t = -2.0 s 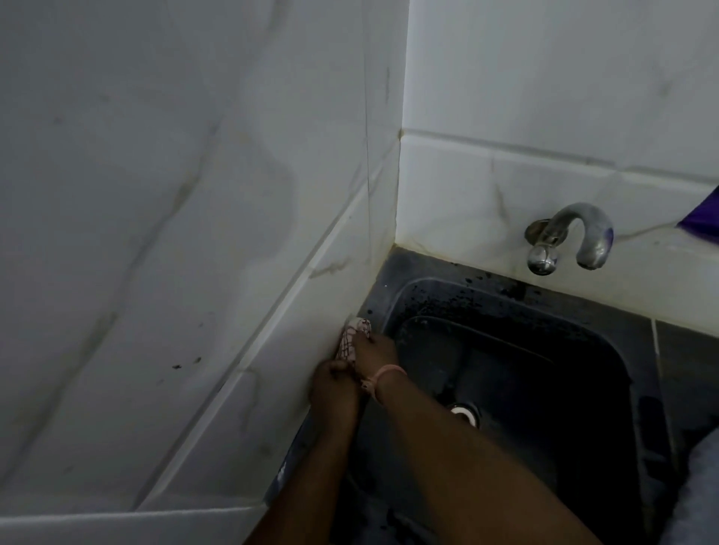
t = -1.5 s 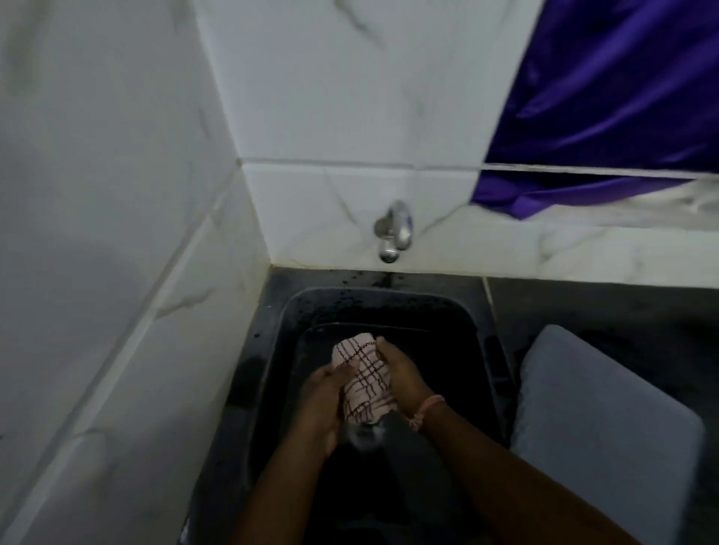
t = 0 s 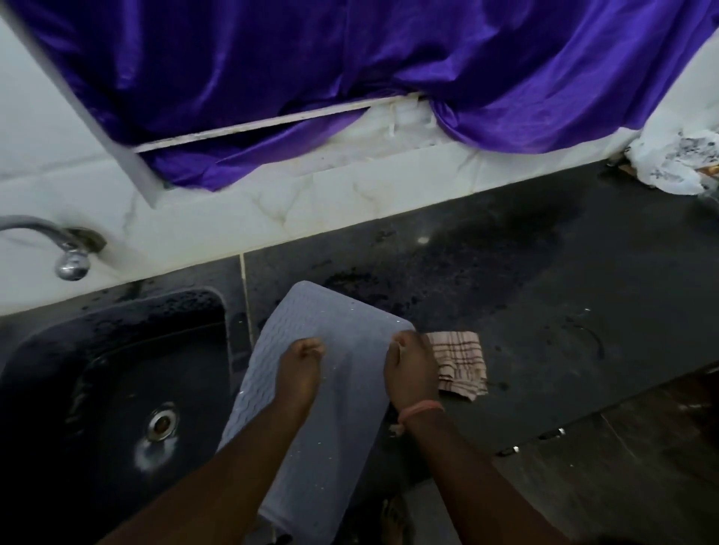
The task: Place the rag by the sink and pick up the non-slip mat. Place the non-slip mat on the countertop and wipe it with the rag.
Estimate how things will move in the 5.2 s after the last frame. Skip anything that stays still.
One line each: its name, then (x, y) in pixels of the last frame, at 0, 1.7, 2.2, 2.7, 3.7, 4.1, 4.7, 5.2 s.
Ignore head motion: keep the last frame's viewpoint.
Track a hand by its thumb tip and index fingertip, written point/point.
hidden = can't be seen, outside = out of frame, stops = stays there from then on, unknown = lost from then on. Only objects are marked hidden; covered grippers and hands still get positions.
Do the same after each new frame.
checkered rag: (456, 363) (456, 363) (456, 363) (456, 363) (456, 363) (456, 363) (456, 363) (452, 348)
gray non-slip mat: (318, 405) (242, 341) (272, 356) (297, 368) (324, 372) stops
left hand: (317, 350)/(324, 346) (204, 414)/(219, 411) unknown
right hand: (393, 344)/(395, 343) (237, 273)/(235, 258) unknown

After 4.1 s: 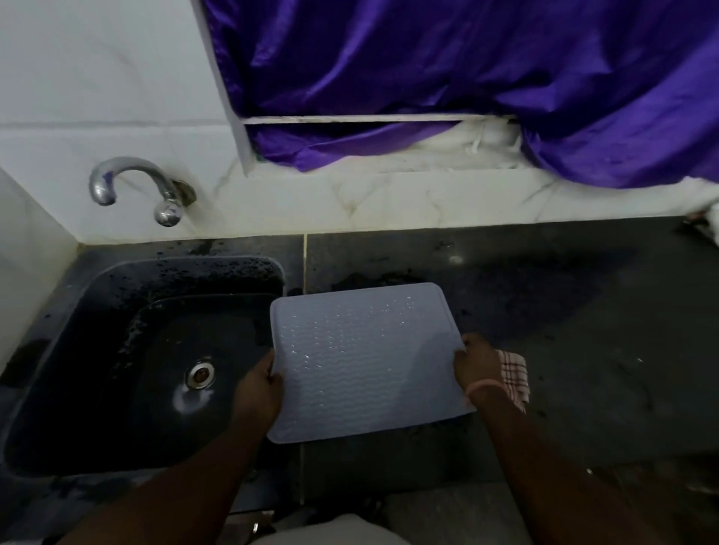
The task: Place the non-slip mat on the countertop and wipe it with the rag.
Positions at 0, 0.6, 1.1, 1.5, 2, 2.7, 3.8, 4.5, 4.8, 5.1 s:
checkered rag: (512, 376) (512, 376) (495, 364) (489, 359) (397, 388) (312, 370) (315, 398) (276, 404) (451, 336) (292, 362)
gray non-slip mat: (367, 361) (366, 360) (369, 362) (370, 364) (355, 364) (365, 363) (364, 360) (360, 361) (351, 365) (364, 362)
left hand: (278, 371)/(281, 349) (274, 374)/(271, 358) (278, 392)/(265, 380) (305, 368)/(306, 358) (330, 407)/(347, 391) (279, 418)/(280, 377) (265, 422)/(271, 385) (278, 397)/(282, 380) (283, 397)/(291, 346) (285, 392)/(289, 347)
right hand: (464, 346)/(461, 343) (464, 359)/(462, 365) (481, 378)/(504, 370) (501, 356)/(501, 355) (386, 393)/(392, 374) (316, 382)/(314, 361) (289, 414)/(298, 407) (272, 419)/(276, 401) (440, 346)/(443, 343) (287, 370)/(288, 366)

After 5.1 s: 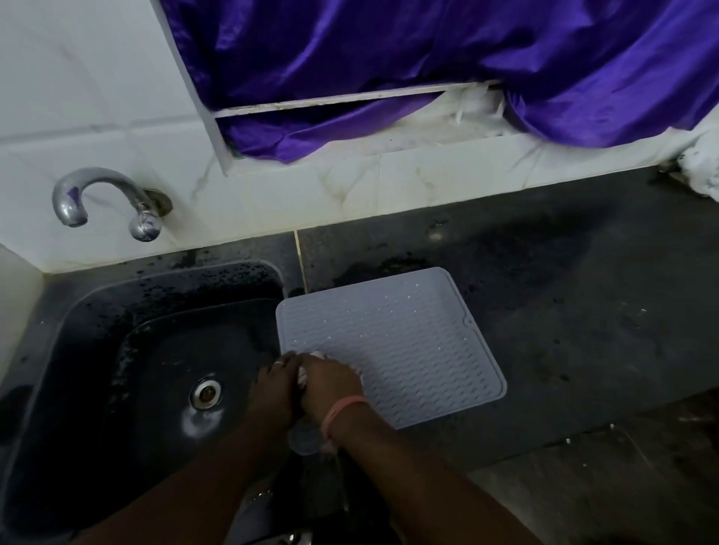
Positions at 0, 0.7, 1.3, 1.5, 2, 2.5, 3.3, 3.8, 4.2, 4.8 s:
checkered rag: (310, 366) (290, 328) (281, 308) (345, 289) (312, 313) (382, 321) (388, 335) (439, 288) (437, 281) (400, 282)
left hand: (307, 398)/(303, 351) (303, 383)/(256, 328) (304, 380)/(290, 323) (308, 381)/(288, 310) (301, 375)/(286, 318) (307, 382)/(289, 311) (381, 302)/(392, 296) (360, 325)/(342, 299) (359, 356)/(340, 290) (354, 350)/(338, 291)
right hand: (308, 376)/(307, 371) (293, 327)/(294, 319) (284, 308)/(289, 306) (353, 273)/(353, 275) (290, 317)/(295, 317) (359, 334)/(359, 320) (388, 312)/(395, 310) (433, 292)/(440, 279) (437, 281)/(438, 272) (400, 287)/(405, 282)

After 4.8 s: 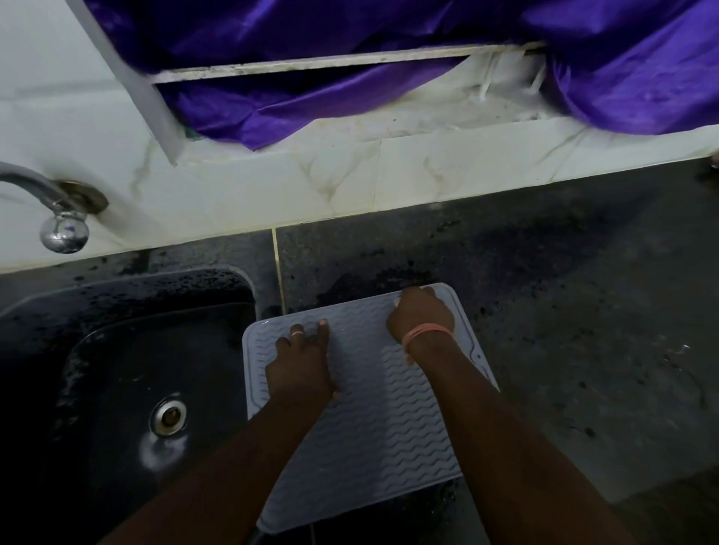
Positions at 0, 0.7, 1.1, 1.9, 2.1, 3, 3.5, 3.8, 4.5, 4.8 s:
checkered rag: (399, 302) (341, 313) (283, 322) (435, 306) (448, 302) (335, 320) (270, 334) (255, 333) (449, 311) (439, 305)
left hand: (339, 391)/(323, 315) (315, 398)/(289, 338) (320, 398)/(292, 355) (318, 398)/(290, 339) (321, 400)/(291, 338) (317, 401)/(288, 338) (314, 395)/(288, 362) (315, 400)/(283, 360) (319, 400)/(291, 341) (323, 404)/(292, 340)
right hand: (399, 310)/(405, 301) (339, 323)/(345, 313) (278, 333)/(287, 324) (432, 310)/(429, 314) (447, 307)/(446, 306) (336, 331)/(342, 316) (269, 346)/(275, 332) (259, 342)/(265, 339) (441, 320)/(442, 312) (441, 314)/(444, 302)

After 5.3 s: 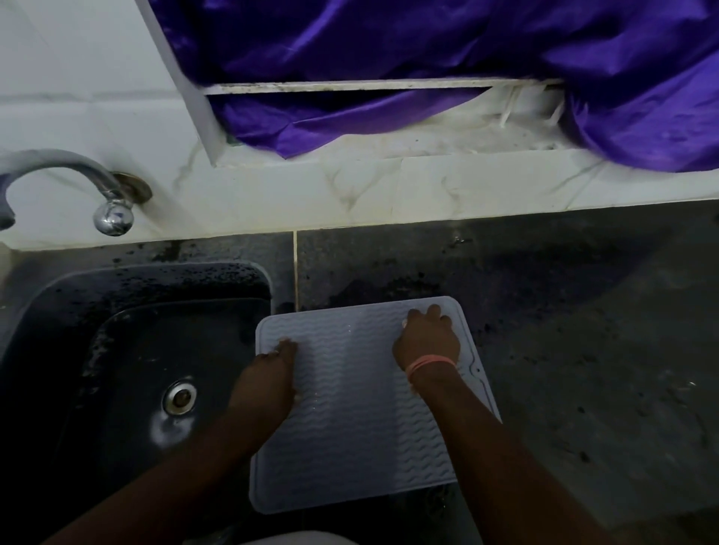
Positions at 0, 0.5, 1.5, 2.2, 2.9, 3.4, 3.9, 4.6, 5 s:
checkered rag: (406, 324) (419, 323) (447, 321) (366, 331) (282, 342) (281, 335) (443, 330) (374, 337) (312, 345)
left hand: (294, 391)/(292, 339) (308, 393)/(256, 347) (303, 391)/(248, 340) (304, 391)/(249, 336) (285, 371)/(245, 346) (287, 376)/(247, 345) (305, 389)/(249, 337) (307, 388)/(251, 340) (299, 377)/(252, 343)
right hand: (403, 337)/(413, 318) (332, 342)/(337, 331) (443, 326)/(443, 325) (390, 336)/(401, 326) (276, 353)/(289, 336) (275, 343)/(280, 338) (442, 334)/(449, 327) (373, 345)/(382, 334) (311, 357)/(319, 342)

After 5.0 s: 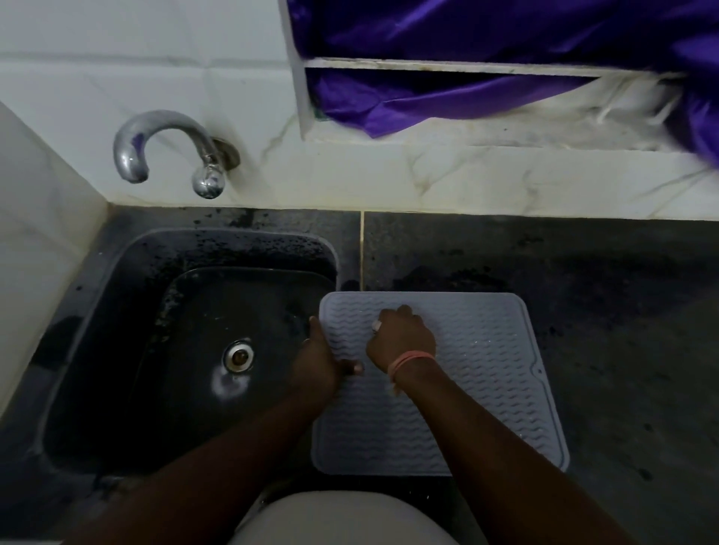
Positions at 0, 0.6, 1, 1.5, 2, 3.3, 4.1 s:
checkered rag: (377, 325) (344, 319) (518, 330) (511, 330) hidden (397, 344) hidden
left hand: (365, 353)/(320, 315) (347, 347)/(308, 314) (367, 366)/(311, 313) (367, 365)/(313, 311) (370, 367)/(312, 313) (367, 361)/(297, 309) (364, 367)/(306, 321)
right hand: (377, 336)/(383, 323) (337, 320)/(338, 330) (516, 334)/(510, 337) (509, 336)/(516, 330) (439, 340)/(450, 329) (387, 345)/(383, 343) (504, 348)/(515, 339)

